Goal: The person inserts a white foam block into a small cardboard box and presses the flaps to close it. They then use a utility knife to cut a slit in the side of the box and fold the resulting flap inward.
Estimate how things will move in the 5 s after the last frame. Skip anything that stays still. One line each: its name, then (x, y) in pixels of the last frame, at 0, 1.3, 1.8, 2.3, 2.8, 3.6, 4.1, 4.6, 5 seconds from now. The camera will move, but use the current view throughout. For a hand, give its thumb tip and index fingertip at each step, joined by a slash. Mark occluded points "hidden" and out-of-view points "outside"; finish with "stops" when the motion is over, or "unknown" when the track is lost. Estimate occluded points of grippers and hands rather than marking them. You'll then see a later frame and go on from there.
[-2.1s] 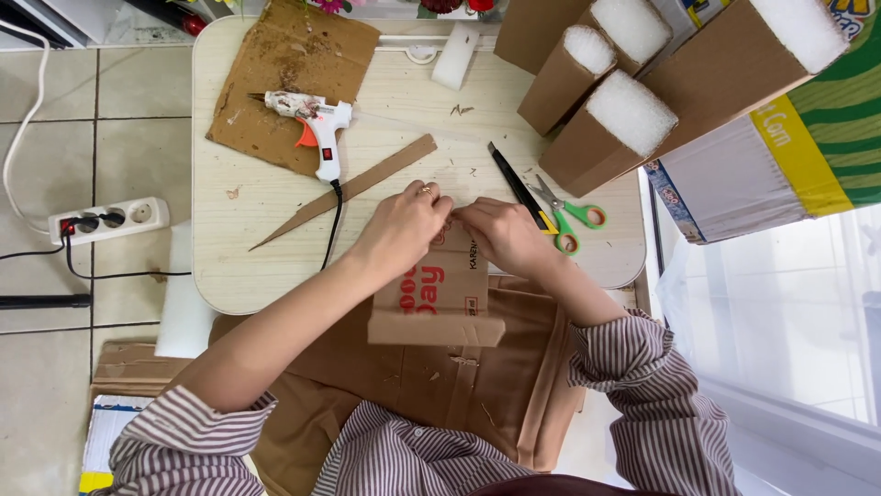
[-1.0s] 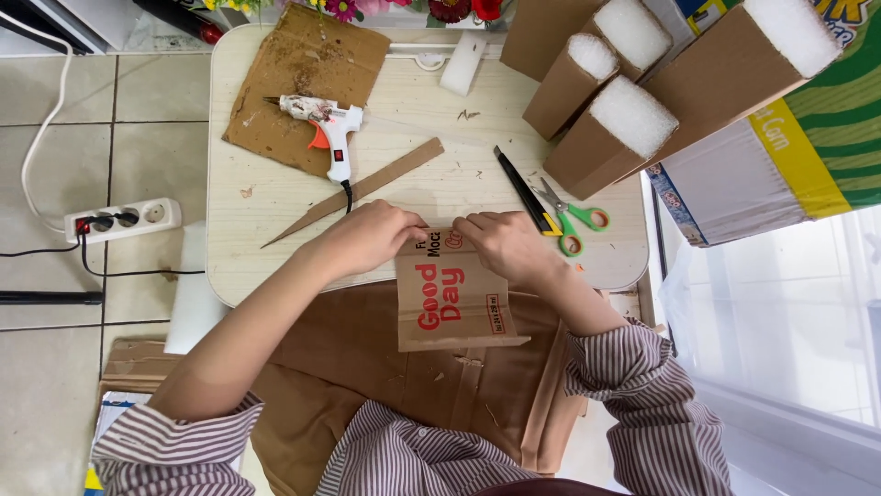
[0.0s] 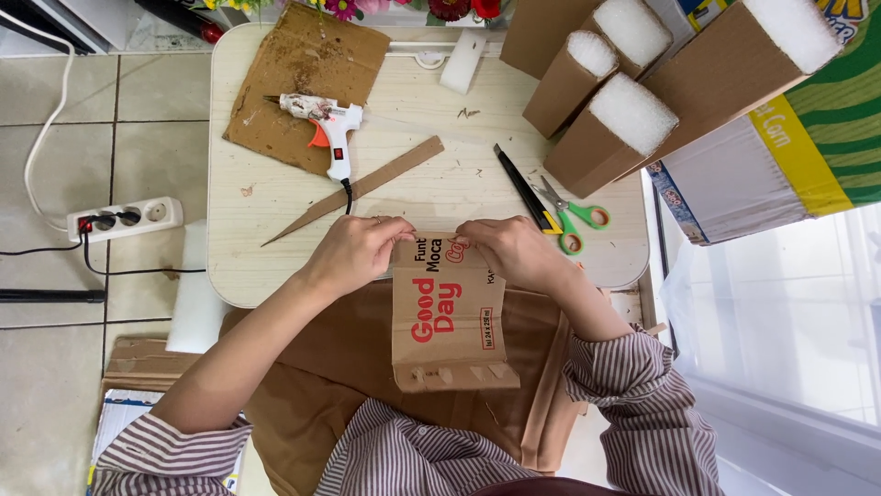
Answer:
cardboard piece printed Good Day: (449, 310) (451, 320) (458, 323) (464, 326) (466, 321) (466, 332) (455, 322) (448, 320) (455, 332)
left hand: (399, 233)/(405, 242) (427, 242)/(433, 243) (410, 225)/(419, 234) (427, 250)/(429, 245) (409, 246)/(411, 251) (432, 246)/(429, 252) (439, 250)/(439, 253) (445, 250)/(442, 254) (435, 265)/(435, 265)
right hand: (472, 238)/(470, 243) (471, 248)/(466, 251) (496, 252)/(489, 257) (498, 256)/(495, 265) (485, 254)/(476, 257) (493, 257)/(483, 261) (478, 258)/(471, 263) (471, 259)/(466, 263) (477, 268)/(474, 262)

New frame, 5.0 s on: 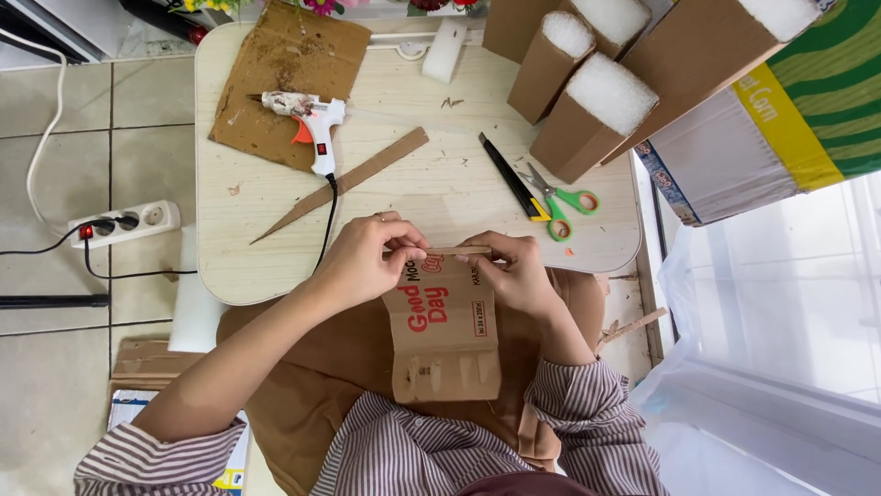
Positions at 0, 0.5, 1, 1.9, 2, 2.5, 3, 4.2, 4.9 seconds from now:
cardboard piece printed Good Day: (443, 324) (439, 336) (431, 333) (464, 335) (466, 335) (468, 339) (467, 343) (471, 335) (433, 259)
left hand: (421, 258)/(421, 257) (426, 261)/(424, 260) (423, 263)/(419, 266) (430, 267)/(429, 267) (433, 266)/(432, 265) (440, 259)/(438, 258) (450, 251)/(446, 250) (406, 283)/(413, 275) (341, 235)/(356, 231)
right hand: (464, 260)/(460, 254) (456, 263)/(452, 256) (439, 260)/(438, 256) (457, 264)/(448, 271) (459, 263)/(450, 269) (462, 266)/(453, 273) (459, 264)/(450, 270) (469, 254)/(460, 258) (597, 221)/(579, 204)

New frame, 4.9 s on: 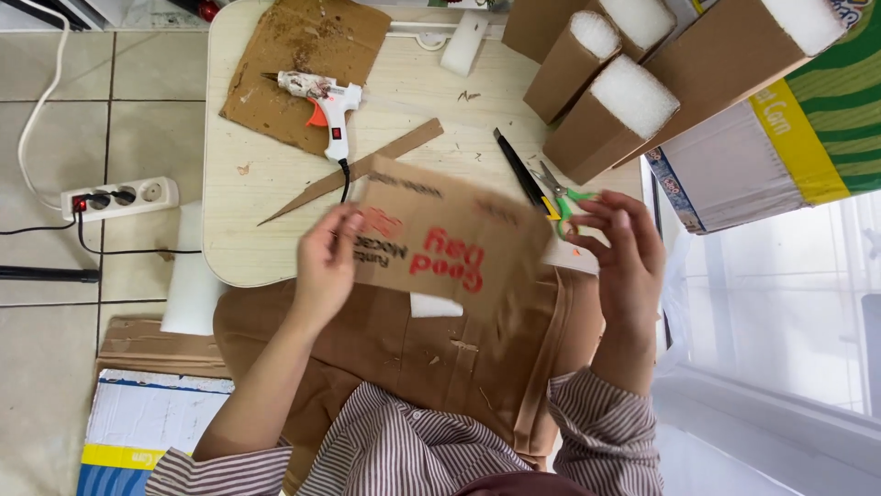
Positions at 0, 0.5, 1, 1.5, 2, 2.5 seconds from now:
cardboard piece printed Good Day: (447, 248) (393, 197) (408, 225) (312, 248) (151, 268) (205, 258)
small white foam block: (436, 302) (425, 302) (565, 234) (479, 183) (461, 168) (461, 168)
white hot glue gun: (329, 98) (329, 98) (329, 98) (329, 98) (332, 100) (410, 97)
left hand: (357, 218)/(372, 215) (343, 256)/(315, 210) (359, 286)/(331, 247) (247, 317)/(220, 275) (95, 346)/(45, 312) (153, 283)/(151, 268)
right hand: (615, 218)/(596, 200) (438, 327)/(420, 280) (551, 248)/(595, 206) (474, 203)/(508, 160) (322, 132)/(359, 112) (401, 127)/(391, 113)

